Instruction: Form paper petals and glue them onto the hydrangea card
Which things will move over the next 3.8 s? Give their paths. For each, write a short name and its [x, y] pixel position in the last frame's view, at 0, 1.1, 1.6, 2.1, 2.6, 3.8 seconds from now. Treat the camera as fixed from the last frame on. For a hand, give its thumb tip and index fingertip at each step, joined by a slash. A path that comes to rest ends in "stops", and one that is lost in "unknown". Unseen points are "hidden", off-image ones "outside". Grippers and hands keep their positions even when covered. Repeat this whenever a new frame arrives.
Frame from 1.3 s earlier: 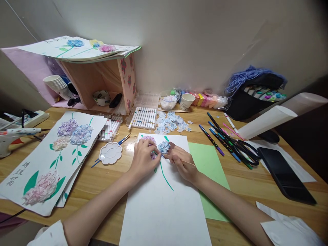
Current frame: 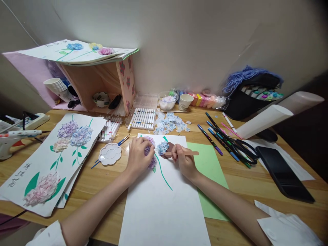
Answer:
wooden sculpting stick: [181, 153] [185, 157] [192, 154] [182, 161] [178, 158] [185, 157]
small light blue paper petal: hidden [153, 127] [160, 155] [162, 156] [162, 155] hidden
left hand: [152, 145]/[153, 148] [152, 128]/[150, 130] [160, 154]/[157, 156] [160, 155]/[158, 156] [159, 154]/[157, 156] [161, 127]/[159, 129]
right hand: [177, 144]/[175, 159] [181, 148]/[178, 164] [190, 145]/[185, 161] [178, 154]/[178, 167] [171, 152]/[172, 164] [181, 147]/[178, 162]

